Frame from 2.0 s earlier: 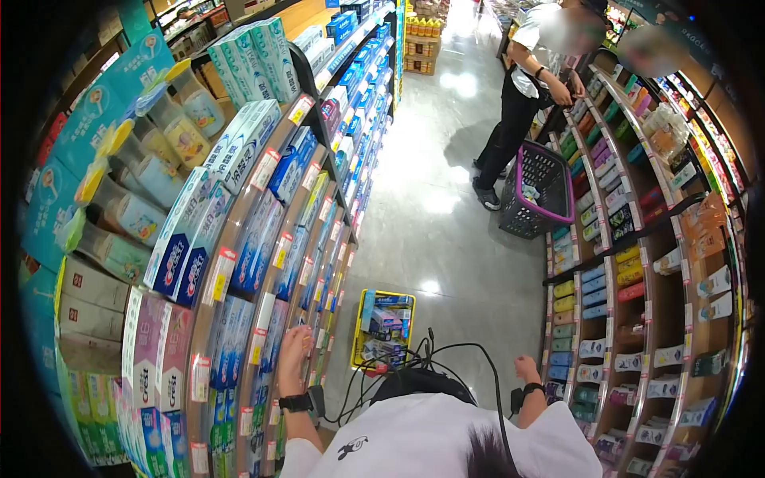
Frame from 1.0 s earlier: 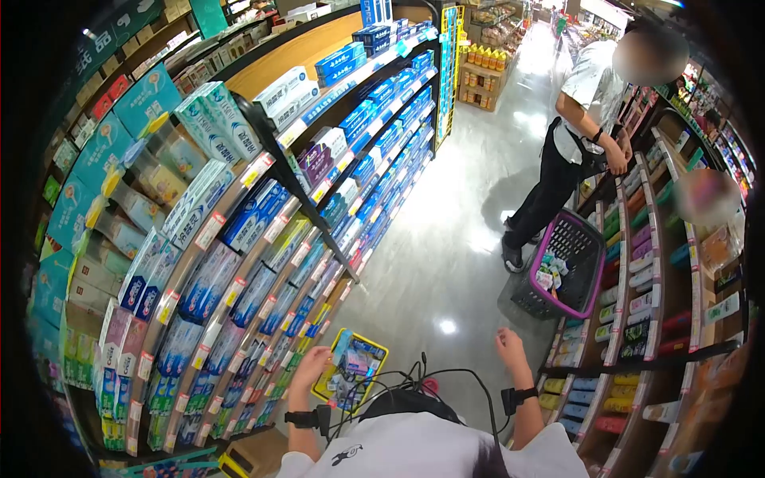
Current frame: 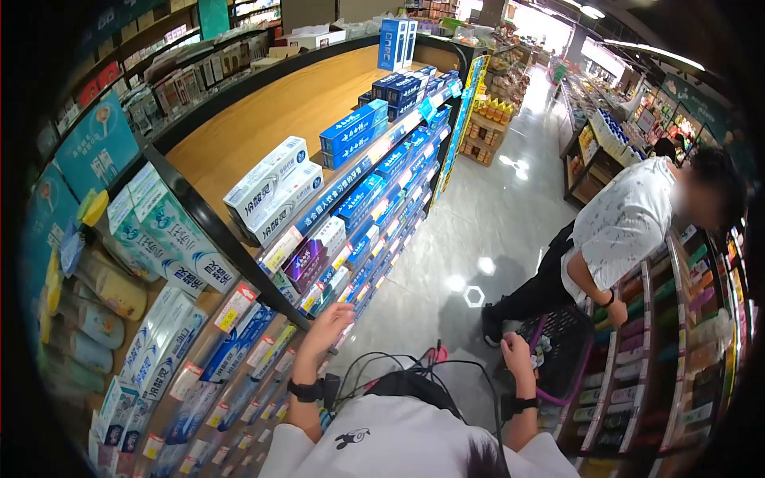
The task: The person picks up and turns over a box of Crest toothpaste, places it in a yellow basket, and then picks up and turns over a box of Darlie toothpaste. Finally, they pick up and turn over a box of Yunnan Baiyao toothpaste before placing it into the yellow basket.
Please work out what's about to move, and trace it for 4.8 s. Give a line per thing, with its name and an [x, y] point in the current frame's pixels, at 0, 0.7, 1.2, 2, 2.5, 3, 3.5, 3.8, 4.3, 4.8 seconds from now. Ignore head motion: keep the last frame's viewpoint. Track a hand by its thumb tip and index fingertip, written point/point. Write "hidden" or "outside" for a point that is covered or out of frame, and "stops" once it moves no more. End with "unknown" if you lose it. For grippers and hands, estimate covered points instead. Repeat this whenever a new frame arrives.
purple and white Yunnan Baiyao toothpaste box: [314, 249] [314, 249] [314, 251] [364, 262] [362, 271] [368, 270] [361, 275] [367, 269] [362, 263] [362, 259]
left hand: [350, 312]/[353, 307] [336, 324]/[329, 324] [330, 287]/[297, 281] [339, 306]/[314, 292] [332, 283]/[330, 287] [341, 285]/[337, 289] [321, 282]/[326, 291] [339, 279]/[329, 285] [343, 283]/[324, 284] [349, 283]/[321, 276]
right hand: [503, 341]/[506, 337] [407, 242]/[403, 237] [353, 229]/[335, 217] [374, 229]/[370, 220] [381, 230]/[380, 232] [381, 223]/[380, 230] [378, 231]/[378, 234] [386, 224]/[386, 223] [387, 225]/[379, 219] [388, 223]/[378, 211]

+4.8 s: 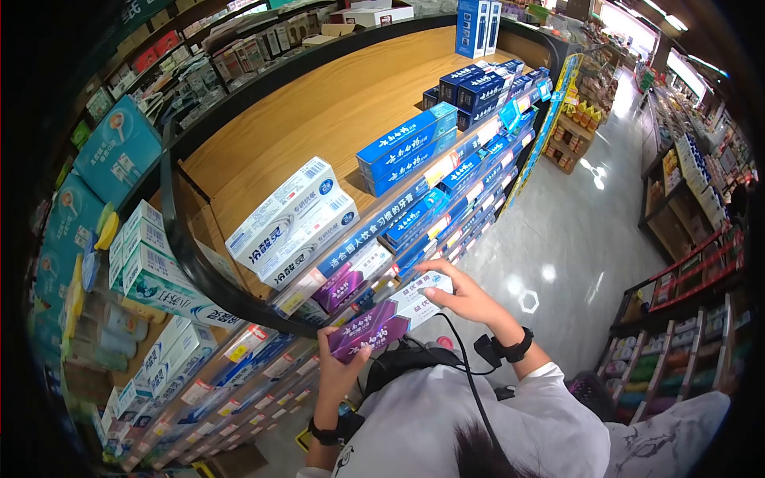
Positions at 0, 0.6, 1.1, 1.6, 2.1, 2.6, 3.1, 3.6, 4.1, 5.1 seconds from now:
purple and white Yunnan Baiyao toothpaste box: [392, 317] [389, 323] [389, 321] [396, 310] [391, 319] [404, 316] [399, 312] [426, 284] [437, 246] [367, 343]
left hand: [368, 348]/[340, 330] [365, 355]/[341, 330] [369, 355]/[331, 320] [366, 341]/[358, 320] [343, 340]/[356, 356] [376, 351]/[373, 332] [354, 335]/[362, 357] [397, 318]/[397, 331] [414, 264]/[415, 288] [352, 369]/[358, 375]
right hand: [426, 293]/[418, 272] [414, 292]/[413, 282] [421, 284]/[423, 283] [435, 261]/[436, 270] [423, 279]/[425, 287] [437, 275]/[438, 278] [427, 281]/[427, 279] [448, 245]/[445, 252] [451, 225]/[446, 212] [384, 317]/[365, 305]

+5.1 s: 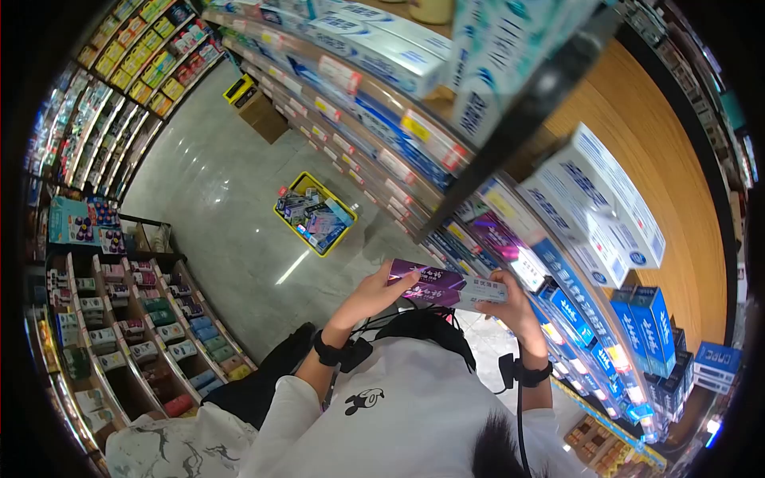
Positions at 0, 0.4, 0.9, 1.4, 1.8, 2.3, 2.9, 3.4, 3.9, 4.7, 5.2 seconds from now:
purple and white Yunnan Baiyao toothpaste box: [446, 287] [383, 261] [330, 241] [317, 239] [303, 205] [278, 204] [330, 223] [330, 231] [333, 231] [322, 229] [322, 229]
left hand: [415, 275]/[404, 273] [328, 242]/[329, 260] [267, 253]/[287, 280] [263, 268]/[287, 280] [243, 226]/[259, 236] [235, 220]/[236, 221] [292, 236]/[298, 239] [309, 244]/[316, 248] [311, 228]/[323, 230] [293, 235]/[309, 239] [266, 250]/[282, 249]
right hand: [477, 305]/[489, 281] [394, 257]/[407, 242] [316, 211]/[319, 199] [288, 196]/[289, 193] [282, 171]/[284, 168] [255, 181]/[260, 178] [317, 210]/[322, 211] [318, 222]/[323, 221] [321, 225]/[326, 226] [319, 236]/[319, 237] [336, 214]/[339, 217]

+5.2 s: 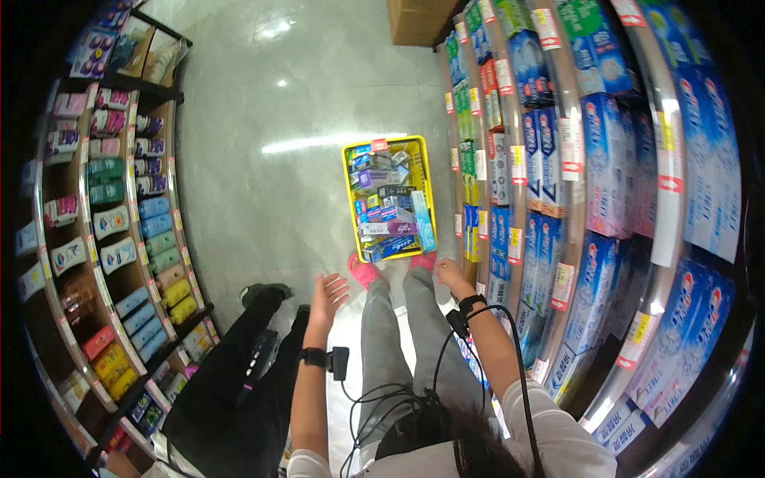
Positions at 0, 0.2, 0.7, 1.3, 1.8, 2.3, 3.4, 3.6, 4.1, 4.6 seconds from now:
left hand: [319, 273]/[339, 275] [305, 288]/[326, 286] [238, 307]/[241, 302] [463, 364]/[461, 336] [494, 431]/[496, 418] [518, 461]/[520, 447] outside outside outside outside
right hand: [435, 264]/[433, 266] [458, 275]/[456, 277] [471, 365]/[472, 362] [434, 436]/[428, 436] [433, 471]/[430, 466] outside/[451, 477] outside outside outside outside

